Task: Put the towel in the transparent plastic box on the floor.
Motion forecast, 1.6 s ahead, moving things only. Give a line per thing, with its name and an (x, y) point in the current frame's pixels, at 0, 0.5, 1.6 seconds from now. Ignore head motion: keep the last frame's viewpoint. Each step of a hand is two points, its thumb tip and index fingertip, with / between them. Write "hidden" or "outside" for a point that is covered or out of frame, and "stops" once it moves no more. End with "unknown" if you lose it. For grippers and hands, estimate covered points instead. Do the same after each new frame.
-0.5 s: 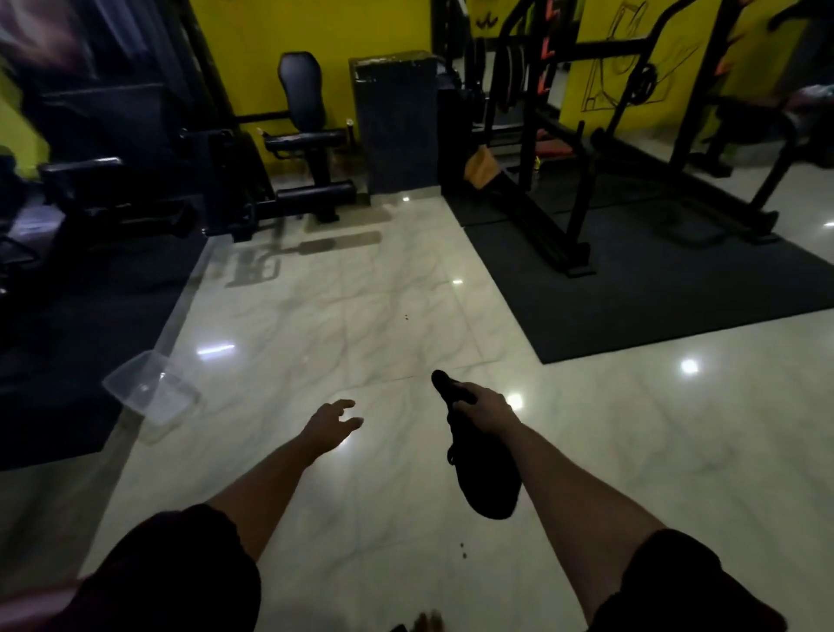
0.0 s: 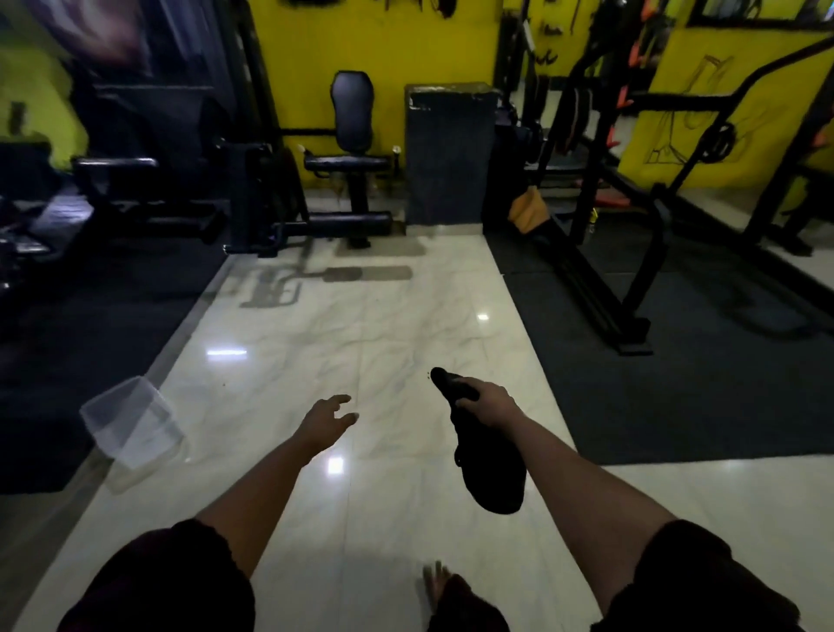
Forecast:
black towel: (485, 450) (341, 310) (55, 303)
left hand: (353, 407)/(345, 393) (232, 345)/(219, 344) outside
right hand: (455, 397)/(448, 374) (314, 291)/(302, 281) (30, 279)/(30, 286)

